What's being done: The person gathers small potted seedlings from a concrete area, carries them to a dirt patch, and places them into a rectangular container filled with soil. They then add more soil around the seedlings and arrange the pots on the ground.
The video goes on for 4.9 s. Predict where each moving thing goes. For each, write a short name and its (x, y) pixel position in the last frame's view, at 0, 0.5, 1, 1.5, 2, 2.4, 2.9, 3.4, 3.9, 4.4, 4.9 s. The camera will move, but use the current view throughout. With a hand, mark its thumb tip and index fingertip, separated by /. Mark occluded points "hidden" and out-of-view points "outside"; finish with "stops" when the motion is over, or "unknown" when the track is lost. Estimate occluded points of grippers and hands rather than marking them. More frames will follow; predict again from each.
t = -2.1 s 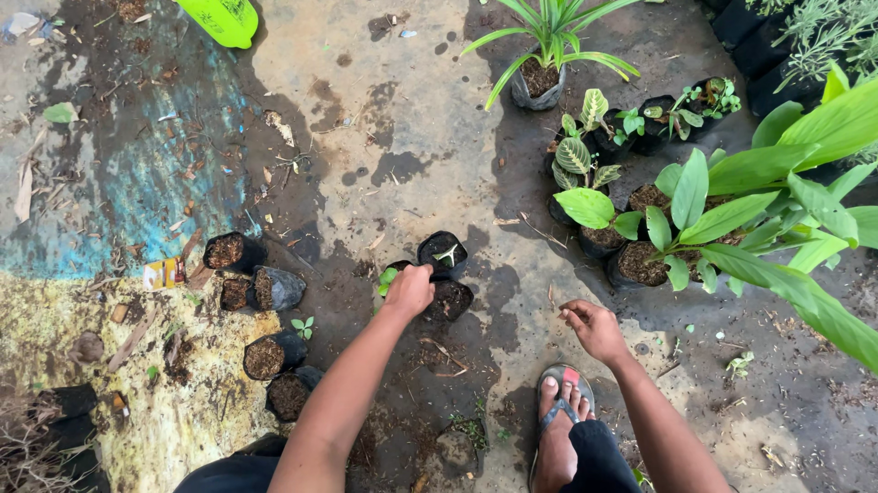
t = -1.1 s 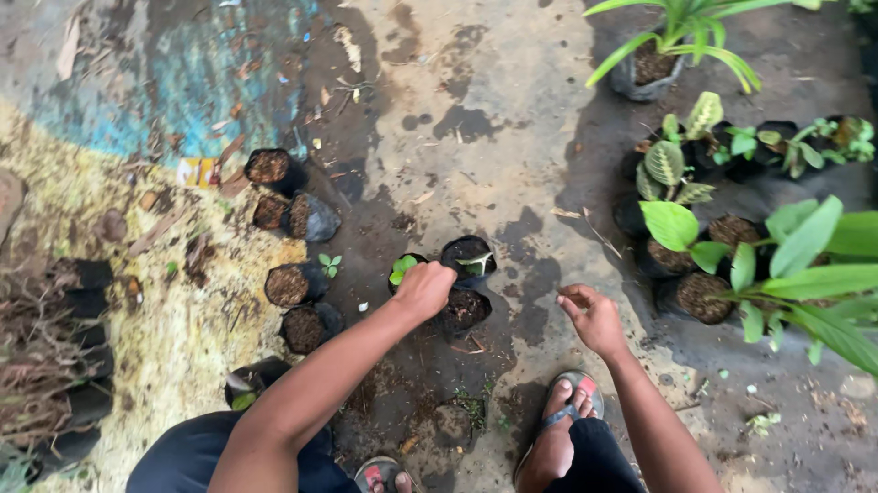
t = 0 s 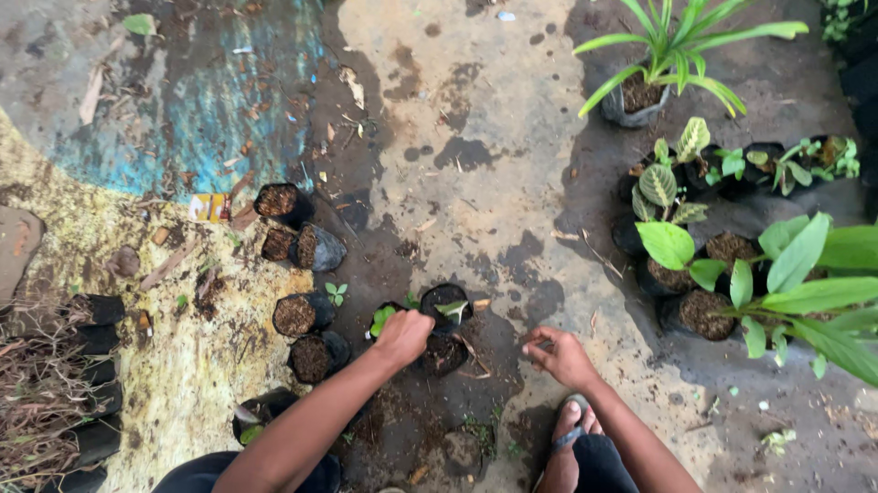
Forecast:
black polybag with round-leaved seedling: (387, 320) (200, 331) outside outside outside outside outside outside outside outside (53, 492)
black polybag with pale green cactus cutting: (446, 304) (330, 297) (115, 351) (38, 484) outside (51, 492) (95, 435) (102, 445) (97, 445) (111, 423) (193, 384)
black polybag with tiny reddish sprout: (443, 353) (212, 398) (19, 430) outside outside outside outside outside outside outside outside
black polybag of orange-brown soil: hidden hidden (249, 471) (249, 471) (249, 471) (245, 480) (304, 361) (319, 339) (310, 341) (316, 339) (365, 299)
black polybag of brown soil: hidden hidden (293, 489) (293, 489) (293, 489) outside (349, 411) (346, 383) (338, 394) (347, 395) (379, 355)
grey-rimmed black polybag of dark soil: (298, 315) (298, 315) (298, 315) (298, 315) (298, 315) (298, 315) (298, 315) (298, 315) (298, 315) (290, 360) (332, 310)
black polybag of dark soil: (314, 356) (314, 356) (314, 356) (314, 356) (314, 356) (314, 356) (314, 356) (314, 356) (314, 356) (325, 411) (345, 356)
left hand: (416, 336)/(423, 333) (283, 345)/(291, 339) (117, 399)/(116, 394) outside outside outside (101, 473)/(101, 468) (113, 479)/(113, 474) (101, 484)/(101, 477) (108, 469)/(111, 459) (185, 441)/(194, 432)
right hand: (527, 351)/(528, 344) (521, 409)/(513, 390) (325, 437)/(321, 421) (257, 434)/(245, 425) (270, 466)/(250, 467) (277, 476)/(260, 475) (332, 380)/(331, 378) (336, 364)/(333, 354) (320, 371)/(301, 393) (319, 381)/(317, 385) (361, 338)/(357, 335)

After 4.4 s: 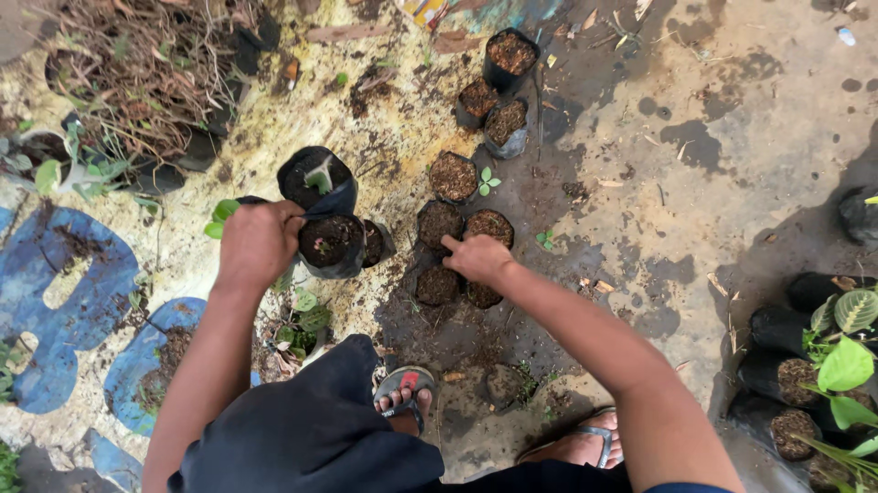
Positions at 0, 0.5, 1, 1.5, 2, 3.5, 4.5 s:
black polybag with round-leaved seedling: (233, 215) (323, 231) (428, 247) (449, 234) (449, 234) (452, 259) hidden
black polybag with pale green cactus cutting: (317, 181) (390, 196) (489, 249) (488, 233) (488, 233) (481, 239) (205, 269)
black polybag with tiny reddish sprout: (329, 242) (419, 268) (484, 294) (502, 250) (502, 250) (498, 295) hidden
greyish polybag of soil: (506, 126) (506, 126) (506, 126) (506, 126) (529, 162) (501, 283) (379, 303)
black polybag of orange-brown soil: (490, 229) (572, 232) (662, 258) (666, 235) (666, 235) (675, 237) hidden
black polybag of brown soil: (483, 292) (543, 284) (608, 256) (612, 245) (616, 233) (606, 250) outside
grey-rimmed black polybag of dark soil: (439, 223) (518, 213) (651, 196) (656, 187) (656, 187) (655, 191) outside
black polybag of dark soil: (438, 285) (494, 257) (595, 206) (603, 194) (603, 194) (592, 201) outside
left hand: (298, 221)/(301, 213) (361, 240)/(369, 238) (448, 276)/(459, 270) (456, 268)/(473, 245) (456, 297)/(484, 271) (460, 294)/(488, 280) (222, 422)/(268, 373)
right hand: (465, 263)/(455, 263) (531, 257)/(528, 252) (627, 239)/(618, 221) (536, 167)/(532, 138) (532, 172)/(547, 169) (626, 235)/(617, 212) outside

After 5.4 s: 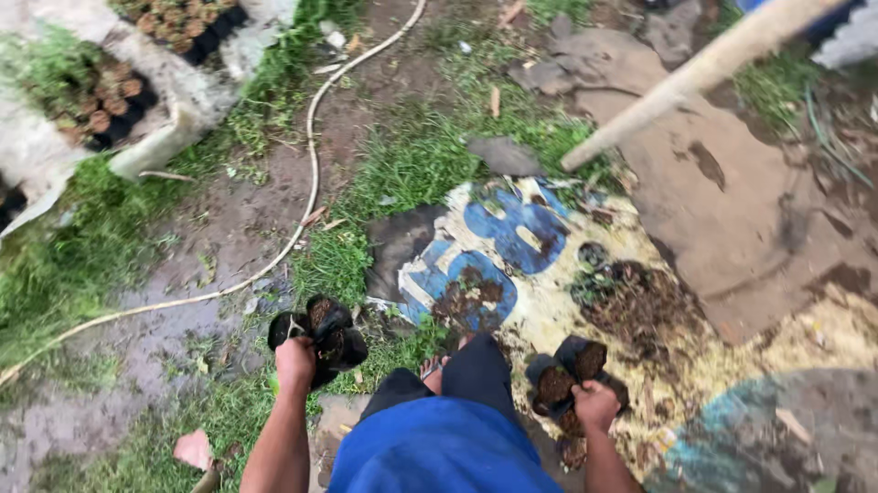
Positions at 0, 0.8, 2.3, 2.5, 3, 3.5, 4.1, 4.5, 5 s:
black polybag with pale green cactus cutting: (289, 330) (325, 141) outside outside outside outside outside outside outside
black polybag with tiny reddish sprout: (339, 349) (372, 33) outside outside outside outside outside outside outside
greyish polybag of soil: (325, 315) (349, 112) outside outside outside outside outside outside outside
black polybag of brown soil: (553, 385) outside outside outside outside outside outside outside outside
grey-rimmed black polybag of dark soil: (613, 393) outside outside outside outside outside outside outside outside
black polybag of dark soil: (583, 357) outside outside outside outside outside outside outside outside
left hand: (313, 337)/(312, 329) (345, 125)/(337, 129) outside outside outside outside outside outside outside
right hand: (569, 376)/(583, 374) outside outside outside outside outside outside outside outside

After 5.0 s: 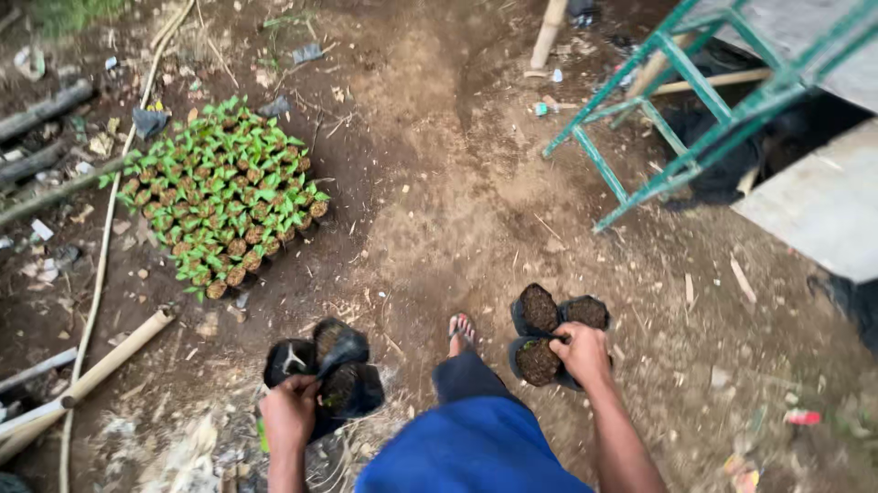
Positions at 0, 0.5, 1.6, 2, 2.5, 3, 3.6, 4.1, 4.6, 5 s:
black polybag with round-leaved seedling: (274, 427) hidden outside outside outside outside hidden hidden outside outside
black polybag with pale green cactus cutting: (291, 362) (278, 120) outside outside outside outside outside outside outside outside
black polybag with tiny reddish sprout: (348, 390) (329, 141) outside outside outside outside outside outside outside outside
greyish polybag of soil: (338, 342) (305, 124) outside outside outside outside outside outside outside outside
black polybag of brown soil: (535, 362) (500, 116) outside outside outside outside outside outside outside outside
grey-rimmed black polybag of dark soil: (586, 314) (531, 51) outside outside outside outside outside outside outside outside
black polybag of dark soil: (535, 310) (495, 75) outside outside outside outside outside outside outside outside
left hand: (312, 385)/(309, 380) (301, 152)/(297, 154) outside outside outside outside outside outside outside outside
right hand: (554, 341)/(557, 329) (511, 81)/(513, 74) outside outside outside outside outside outside outside outside

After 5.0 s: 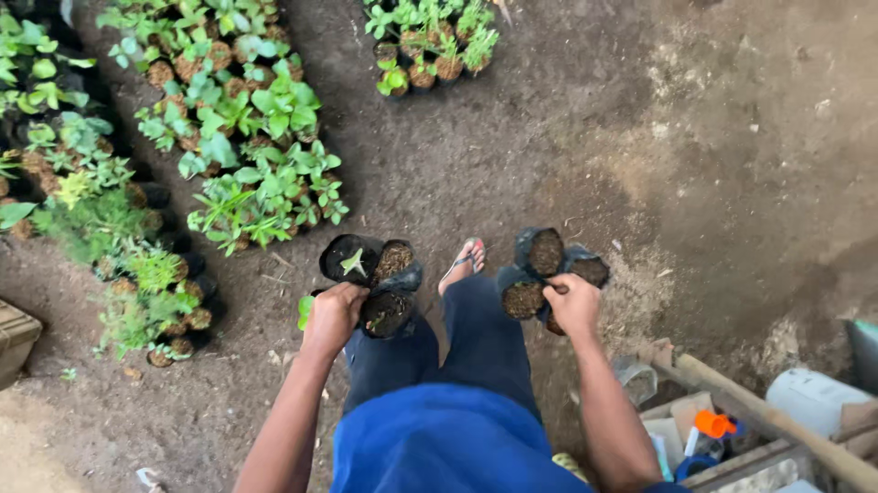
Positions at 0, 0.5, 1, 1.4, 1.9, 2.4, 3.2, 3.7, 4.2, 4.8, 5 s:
black polybag with round-leaved seedling: (314, 310) (349, 242) (369, 224) (379, 231) (389, 223) stops
black polybag with pale green cactus cutting: (351, 260) (360, 215) (379, 206) (396, 212) stops
black polybag with tiny reddish sprout: (386, 314) (399, 248) (405, 230) (413, 241) stops
greyish polybag of soil: (397, 264) (394, 213) (404, 203) (419, 216) stops
black polybag of orange-brown soil: (554, 322) (511, 239) (486, 190) (478, 192) (469, 195) stops
black polybag of brown soil: (521, 297) (477, 245) (463, 215) (452, 213) stops
grey-rimmed black polybag of dark soil: (586, 270) (507, 201) (467, 174) (450, 176) (454, 177) (428, 162) (424, 170) (420, 164) (458, 148) (461, 111) (461, 111)
black polybag of dark soil: (542, 252) (472, 203) (443, 189) (429, 196) stops
left hand: (362, 300)/(366, 294) (376, 244)/(376, 241) (391, 227)/(393, 225) (402, 232)/(404, 232) (386, 240)/(390, 234) (417, 160)/(403, 155) (416, 169)/(410, 172) (410, 164)/(410, 175) (445, 146)/(443, 151) (416, 200)/(413, 197) (421, 195)/(409, 190)
right hand: (548, 289)/(553, 280) (488, 226)/(489, 220) (463, 202)/(461, 198) (448, 197)/(448, 192) (461, 174)/(467, 177) (442, 165)/(444, 172) (434, 166)/(443, 169) (439, 170)/(444, 173) (468, 157)/(464, 164) (454, 148)/(455, 151) (444, 194)/(449, 192)

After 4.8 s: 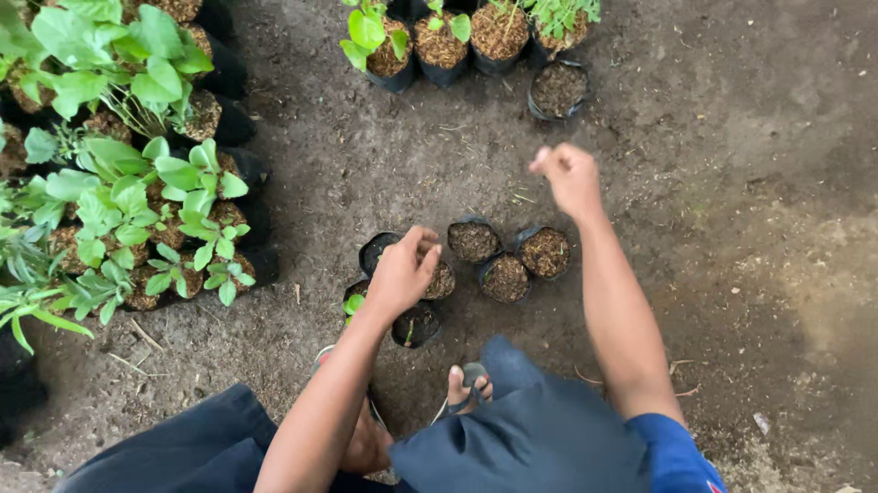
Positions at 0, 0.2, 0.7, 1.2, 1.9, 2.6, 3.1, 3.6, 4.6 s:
black polybag with round-leaved seedling: (358, 301) (358, 301) (358, 301) (379, 293) (202, 386) outside hidden hidden outside
black polybag with pale green cactus cutting: (380, 255) (380, 255) (380, 255) (380, 255) (380, 255) (380, 255) (380, 255) (370, 270) outside
black polybag with tiny reddish sprout: (414, 326) (414, 326) (414, 326) (422, 314) (421, 329) (339, 337) (336, 321) (333, 313) outside
black polybag of dark soil: (473, 241) (473, 241) (474, 219) (485, 212) (485, 212) (485, 212) (485, 212) (485, 212) hidden
left hand: (439, 252)/(434, 242) (453, 234)/(434, 221) (330, 224)/(322, 243) (393, 308)/(391, 321) (222, 369)/(225, 368) outside unknown
right hand: (538, 153)/(538, 162) (498, 240)/(508, 236) (482, 239)/(503, 245) (453, 316)/(471, 318) (458, 328)/(468, 344) (366, 337)/(366, 321) (351, 315)/(357, 290) (351, 296)/(357, 290) outside

